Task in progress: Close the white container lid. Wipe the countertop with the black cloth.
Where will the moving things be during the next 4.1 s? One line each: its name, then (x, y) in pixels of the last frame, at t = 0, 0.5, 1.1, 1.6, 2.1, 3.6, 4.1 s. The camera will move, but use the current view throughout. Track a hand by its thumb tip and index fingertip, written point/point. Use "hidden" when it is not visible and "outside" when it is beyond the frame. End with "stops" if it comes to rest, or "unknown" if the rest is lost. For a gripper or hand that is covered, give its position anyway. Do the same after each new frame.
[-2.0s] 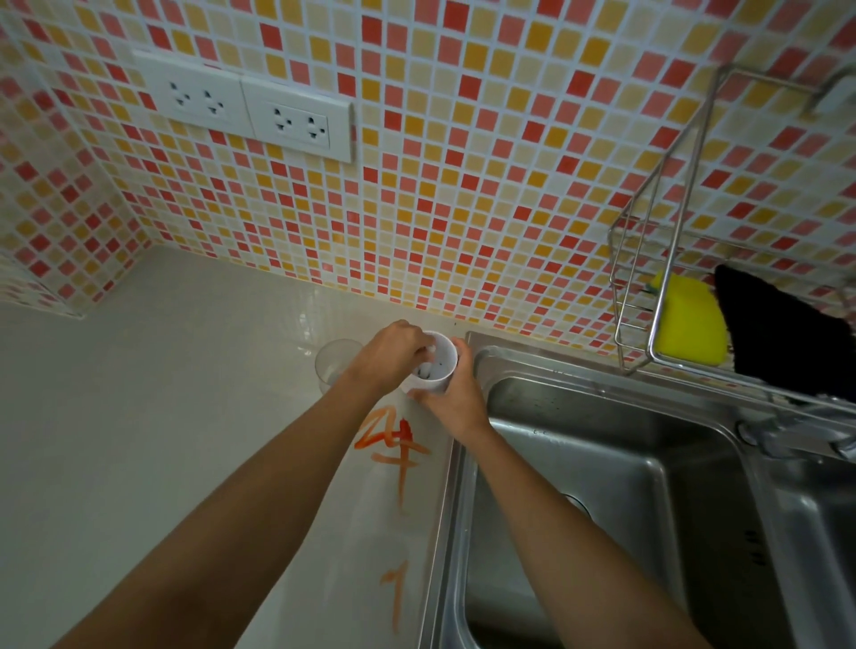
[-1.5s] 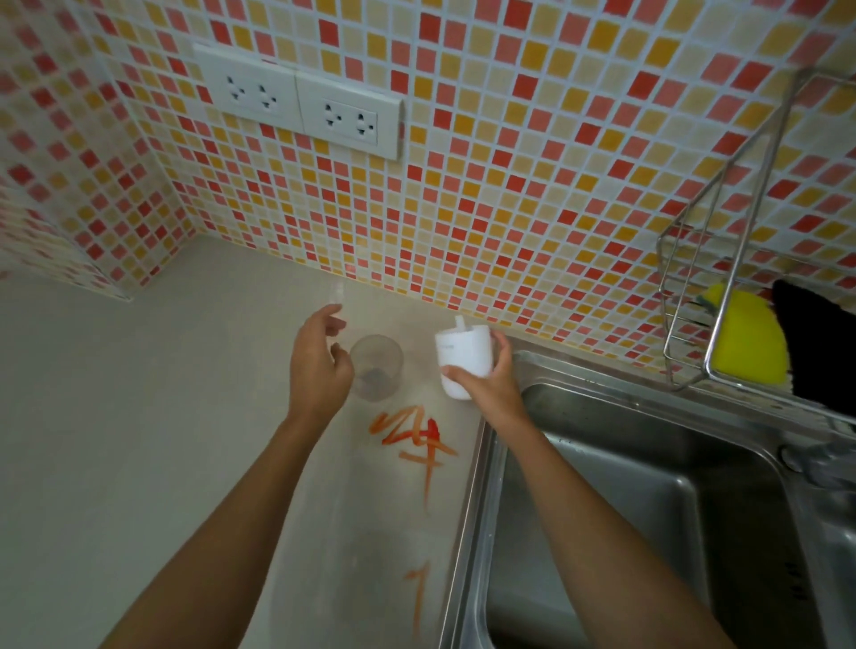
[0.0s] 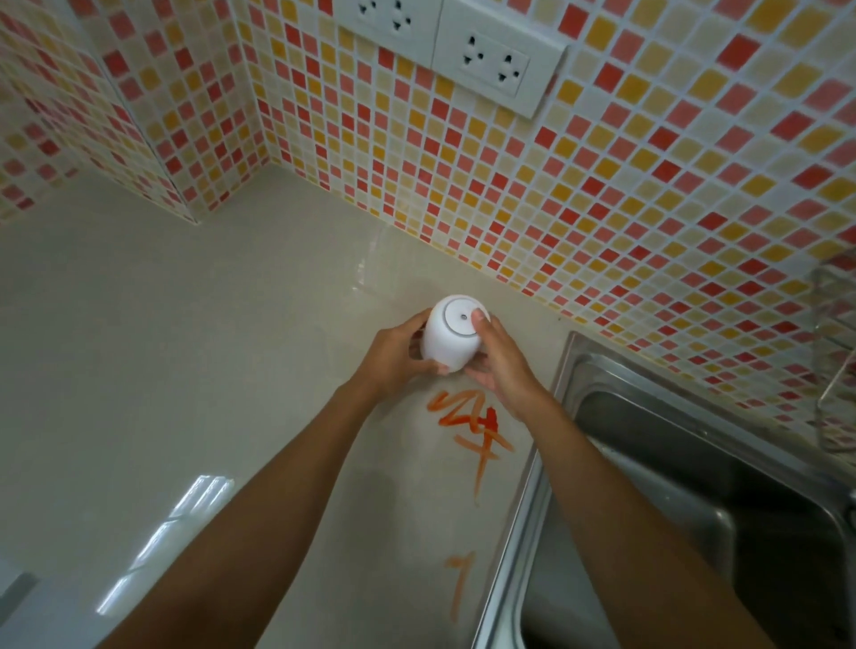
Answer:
black cloth: outside outside outside outside outside (498, 551) (480, 540)
left hand: (449, 371)/(439, 311) (420, 365)/(408, 297) (661, 506)/(660, 432) outside outside (404, 485)/(380, 428) (330, 507)/(330, 458)
right hand: (472, 315)/(466, 310) (516, 323)/(511, 319) (676, 532)/(712, 486) outside outside (477, 594)/(495, 523) (419, 578)/(440, 527)

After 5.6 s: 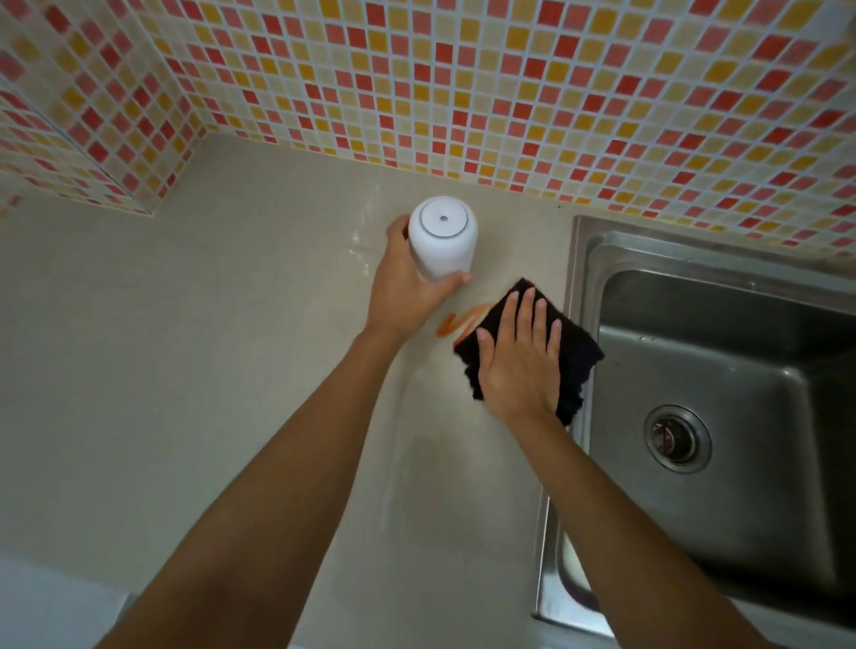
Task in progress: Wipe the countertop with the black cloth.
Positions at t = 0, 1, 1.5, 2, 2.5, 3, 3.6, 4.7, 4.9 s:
white cylindrical container cover: (443, 238) (330, 268) (292, 303) (330, 303) (328, 283) (287, 283) (315, 283) (273, 260) (296, 269)
black cloth: (530, 352) (514, 329) (490, 313) (491, 291) (512, 293) (455, 301) (470, 318) (418, 341) (473, 264)
left hand: (471, 276)/(418, 220) (377, 293)/(298, 243) (338, 324)/(261, 283) (367, 327)/(312, 285) (363, 309)/(304, 266) (323, 304)/(262, 268) (351, 301)/(294, 269) (312, 273)/(249, 241) (334, 285)/(276, 250)
right hand: (491, 331)/(523, 301) (466, 312)/(479, 278) (442, 297)/(455, 263) (448, 281)/(458, 248) (469, 281)/(475, 250) (413, 285)/(428, 252) (426, 310)/(436, 275) (365, 339)/(351, 303) (436, 237)/(446, 223)

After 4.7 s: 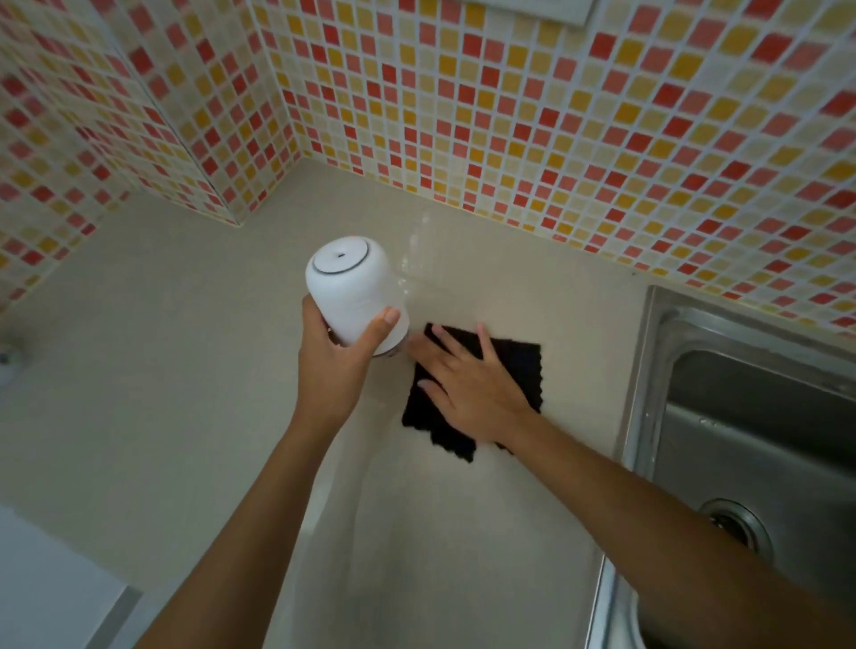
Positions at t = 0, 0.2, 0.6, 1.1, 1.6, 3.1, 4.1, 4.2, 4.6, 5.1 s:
white cylindrical container cover: (356, 292) (375, 303) (372, 296) (370, 302) (347, 300) (324, 327) (378, 301) (388, 292) (409, 320) (436, 335)
black cloth: (473, 389) (537, 319) (499, 353) (500, 304) (464, 417) (465, 440) (467, 537) (485, 494) (565, 402) (571, 391)
left hand: (394, 313)/(336, 270) (412, 327)/(358, 282) (407, 317)/(355, 274) (405, 322)/(352, 280) (382, 327)/(327, 288) (362, 350)/(302, 313) (409, 325)/(356, 284) (421, 318)/(368, 272) (443, 349)/(391, 299) (468, 366)/(416, 314)
right hand: (423, 379)/(413, 340) (506, 287)/(516, 273) (460, 330)/(473, 293) (464, 283)/(475, 250) (420, 403)/(440, 359) (413, 432)/(427, 385) (408, 538)/(423, 475) (434, 484)/(446, 428) (535, 382)/(547, 354) (543, 362)/(549, 337)

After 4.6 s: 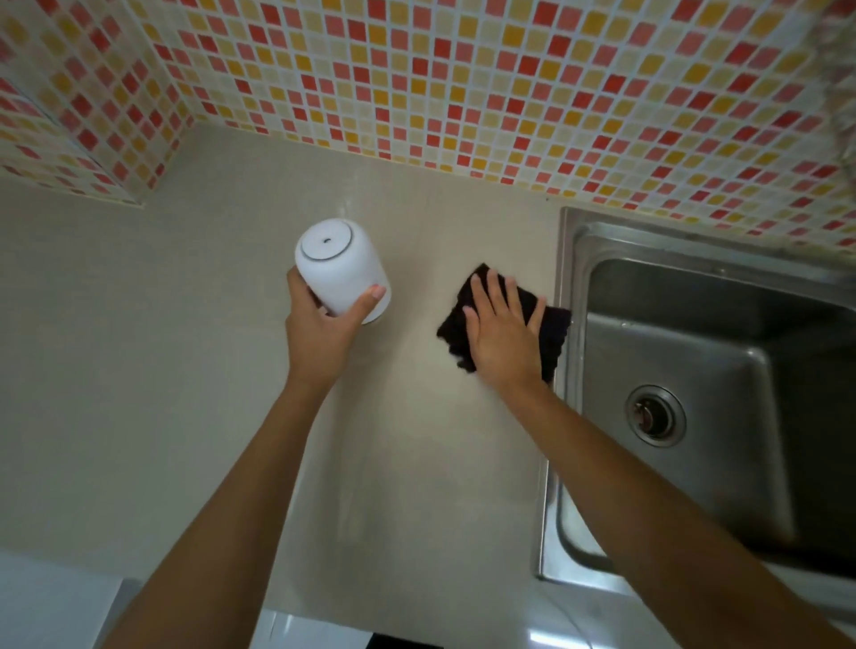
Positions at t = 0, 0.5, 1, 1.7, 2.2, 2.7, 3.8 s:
white cylindrical container cover: (341, 269) (370, 279) (390, 307) (403, 327) stops
black cloth: (503, 325) (507, 315) (511, 406) (634, 465) (819, 458) outside outside
left hand: (379, 290)/(319, 251) (405, 301)/(347, 262) (429, 334)/(367, 289) (420, 403)/(367, 361) outside/(828, 391) outside outside
right hand: (472, 310)/(480, 284) (476, 291)/(480, 268) (469, 422)/(485, 375) (630, 427)/(634, 407) outside outside outside

